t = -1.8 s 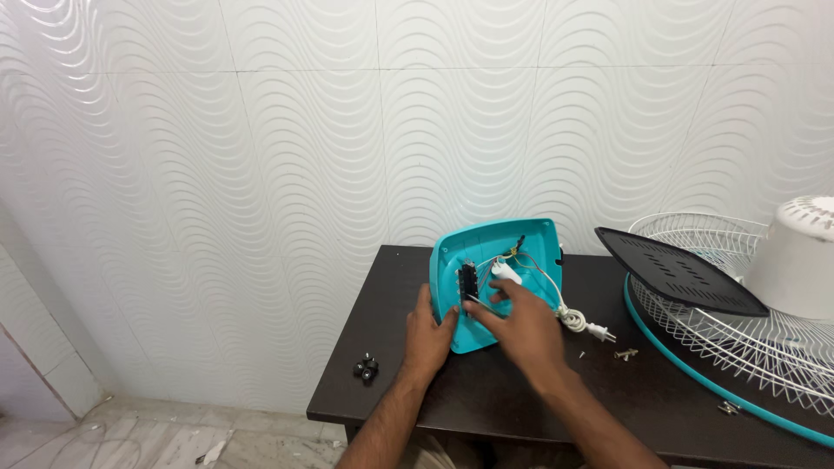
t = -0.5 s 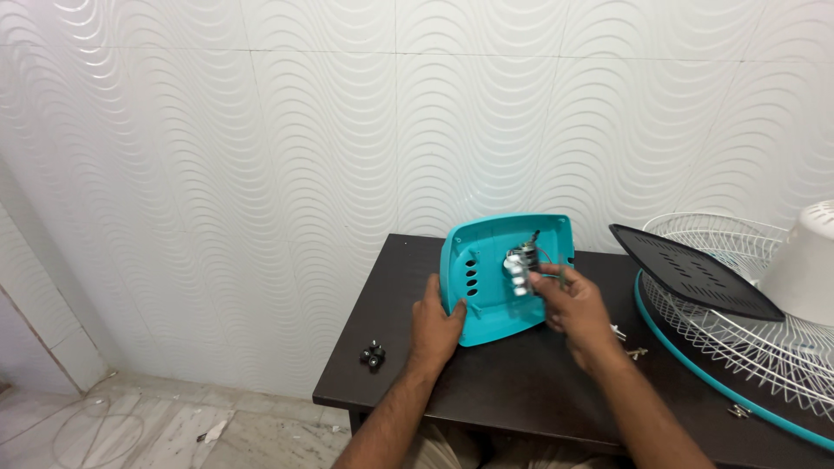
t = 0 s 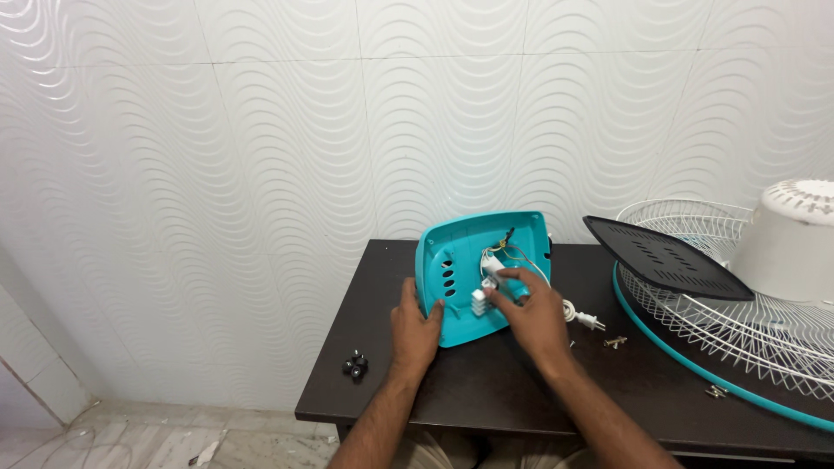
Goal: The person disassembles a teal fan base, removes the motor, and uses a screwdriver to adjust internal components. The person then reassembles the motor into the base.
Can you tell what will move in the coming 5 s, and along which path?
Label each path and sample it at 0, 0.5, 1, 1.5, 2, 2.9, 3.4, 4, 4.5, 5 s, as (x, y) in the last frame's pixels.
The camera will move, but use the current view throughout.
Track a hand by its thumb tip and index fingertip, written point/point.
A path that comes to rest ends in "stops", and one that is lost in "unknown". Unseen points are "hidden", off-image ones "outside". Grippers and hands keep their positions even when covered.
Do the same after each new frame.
green-handled screwdriver: (507, 289) (517, 295) (504, 311) (529, 292) (521, 294) (568, 336) (615, 350) (627, 344) (537, 275) (530, 313)
left hand: (442, 298)/(426, 284) (440, 297)/(423, 283) (439, 298)/(421, 283) (434, 294)/(410, 279) (442, 295)/(418, 284) (437, 299)/(419, 287) (434, 301)/(419, 287) (431, 303)/(418, 289) (445, 300)/(411, 276) (497, 303)/(491, 268)
right hand: (486, 294)/(500, 275) (498, 296)/(499, 285) (483, 314)/(494, 281) (505, 295)/(520, 279) (518, 306)/(521, 300) (578, 348)/(574, 337) (615, 363)/(624, 355) (618, 354)/(626, 349) (539, 298)/(540, 275) (525, 313)/(523, 304)

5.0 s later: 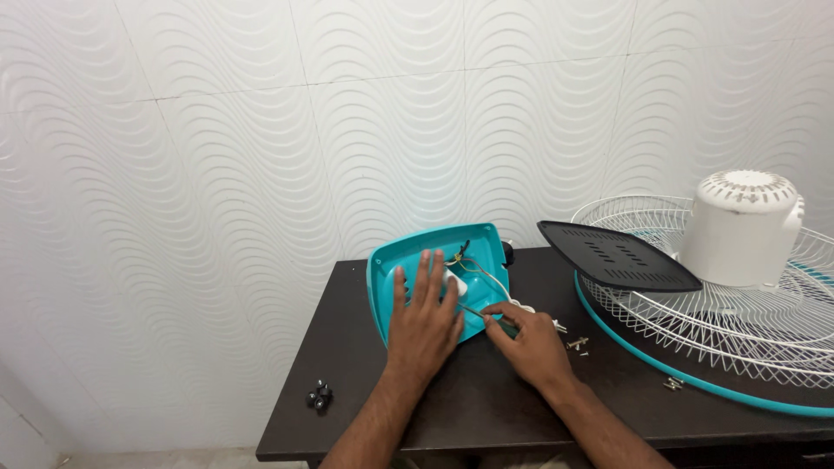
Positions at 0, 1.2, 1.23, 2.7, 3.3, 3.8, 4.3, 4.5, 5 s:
green-handled screwdriver: (493, 320) (492, 312) (492, 312) (489, 318) (491, 315) (490, 314) (489, 314) (484, 311) (473, 303)
left hand: (459, 314)/(450, 280) (452, 313)/(450, 289) stops
right hand: (487, 321)/(486, 312) (487, 322)/(481, 303) (486, 323)/(481, 302) (478, 322)/(478, 307) (480, 316)/(477, 309) (483, 313)/(477, 310) (482, 316)/(475, 305) stops

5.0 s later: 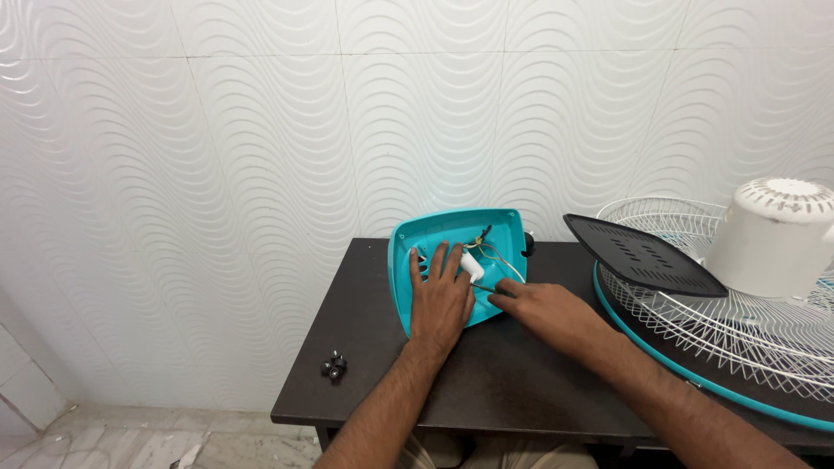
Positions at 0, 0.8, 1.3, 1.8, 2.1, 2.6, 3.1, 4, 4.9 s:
green-handled screwdriver: (493, 290) (483, 292) (489, 292) (483, 288) (496, 290) (490, 284) (483, 274) stops
right hand: (518, 312)/(489, 295) (491, 308)/(485, 291) (487, 297)/(497, 294) (498, 301)/(487, 289) (495, 296)/(501, 295) (473, 284)/(475, 287) (475, 281)/(475, 289) (482, 277)/(485, 286) (475, 279)/(484, 276)

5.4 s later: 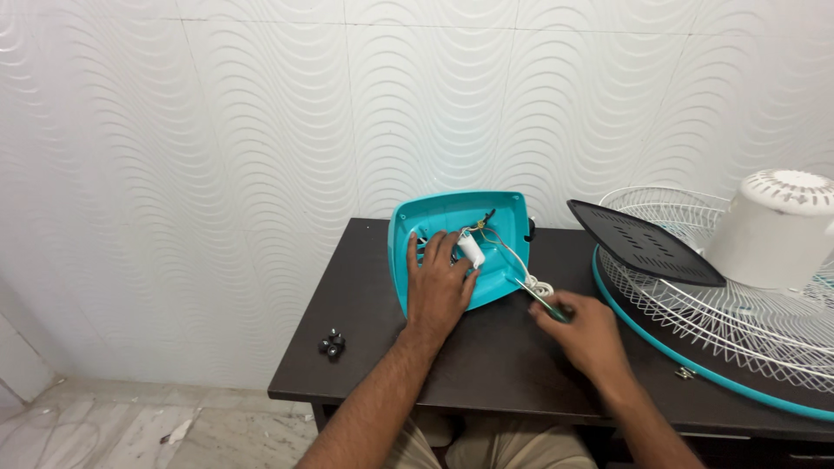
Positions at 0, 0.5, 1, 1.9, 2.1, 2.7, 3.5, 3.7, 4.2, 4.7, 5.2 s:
green-handled screwdriver: (546, 305) (607, 340) (625, 334) (598, 330) (558, 274) (497, 239) (541, 252) (524, 266) (501, 248) (471, 235) (509, 216)
switch block with white buttons: hidden hidden hidden hidden hidden (461, 282) (461, 282) (461, 282) (461, 282) (456, 286) (480, 268)
white cylindrical capacitor: (470, 250) (470, 250) (470, 250) (470, 250) (470, 250) (476, 252) (518, 259) (509, 270) (483, 281) (488, 284) (493, 287)
left hand: (477, 273)/(469, 262) (474, 273)/(468, 261) (473, 275)/(468, 262) (477, 273)/(459, 245) (461, 256)/(452, 240) (426, 249)/(385, 224) (424, 251)/(389, 225) stops
right hand: (534, 312)/(542, 308) (597, 351)/(601, 341) (610, 340)/(614, 338) (583, 328)/(594, 322) (533, 282)/(555, 295) (471, 259)/(494, 258) (514, 268)/(528, 264) (509, 282)/(519, 268) (469, 253)/(484, 263) (451, 255)/(471, 262) (488, 235)/(506, 244)

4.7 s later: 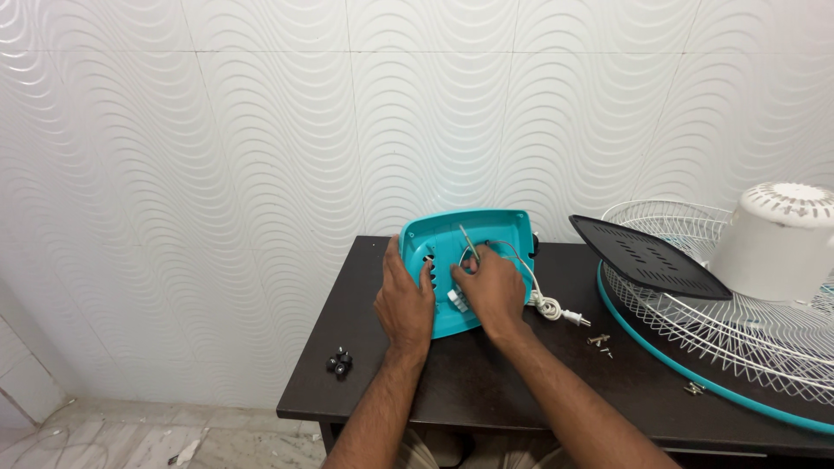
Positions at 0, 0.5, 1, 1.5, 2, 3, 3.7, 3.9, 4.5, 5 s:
teal fan base with stand: (465, 270) (466, 270) (467, 272) (469, 272) (474, 280) (476, 294) (457, 303) (455, 300) (438, 294) (460, 299)
green-handled screwdriver: (472, 249) (509, 229) (542, 252) (564, 259) (560, 264) (560, 257) (537, 270) (533, 269) (512, 264) (527, 259)
switch block with white buttons: (459, 300) (482, 282) (517, 301) (520, 305) (515, 338) stops
white cylindrical capacitor: (490, 297) (495, 300) (492, 294) (491, 299) (482, 319) stops
metal fan motor: hidden hidden hidden hidden (491, 216) (491, 216) (491, 216) (459, 203) (452, 202) (438, 191)
left hand: (430, 262)/(394, 238) (429, 263)/(394, 238) (428, 263)/(394, 236) (424, 260)/(401, 233) (412, 247)/(408, 225) (426, 205)/(417, 203) (442, 269)/(429, 230) (437, 271)/(438, 219) (442, 256)/(468, 224) (441, 241)/(434, 215)
right hand: (453, 269)/(472, 275) (489, 248)/(507, 257) (523, 266)/(540, 274) (539, 265)/(548, 270) (530, 274)/(551, 287) (540, 262)/(553, 277) (512, 271)/(529, 287) (509, 272)/(527, 286) (491, 264)/(506, 279) (505, 261)/(522, 274)

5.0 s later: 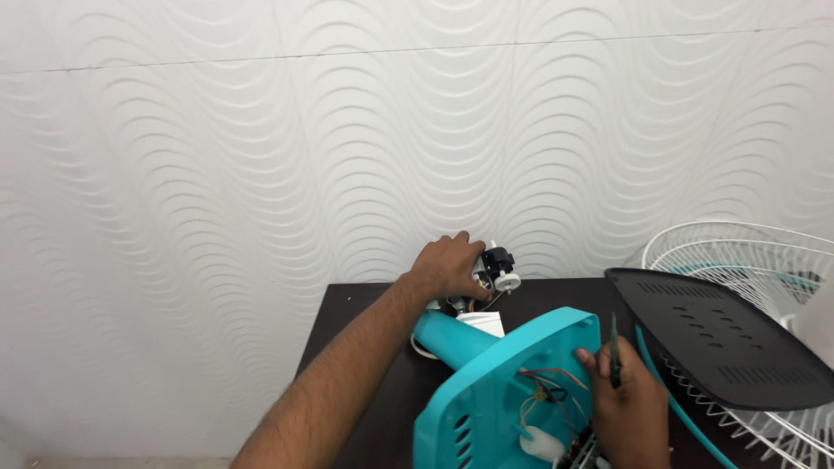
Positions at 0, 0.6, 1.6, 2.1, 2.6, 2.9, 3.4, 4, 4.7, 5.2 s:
teal fan base with stand: (511, 393) (560, 363) (613, 360) (620, 389) (619, 404) (624, 398) (621, 398) (609, 384) stops
green-handled screwdriver: (615, 354) (627, 296) (635, 262) (676, 345) hidden hidden hidden hidden hidden hidden
metal fan motor: (485, 268) (468, 273) (452, 308) (444, 433) (478, 457) (483, 434) (484, 455) (458, 437) stops
left hand: (486, 300)/(476, 258) (478, 294)/(453, 273) (451, 309)/(427, 281) (412, 381)/(451, 361) (436, 388)/(441, 367) (447, 371)/(426, 358) (417, 381)/(451, 368) (438, 379)/(446, 337) (433, 373)/(431, 358) (449, 364)/(418, 373)
right hand: (580, 352)/(606, 378) (605, 315)/(623, 321) (608, 294)/(603, 280) (632, 380)/(631, 354) (645, 419)/(631, 378) (666, 395)/(638, 410) (653, 391)/(628, 403) (647, 374)/(620, 379) (646, 381)/(621, 379) (653, 381)/(626, 387)

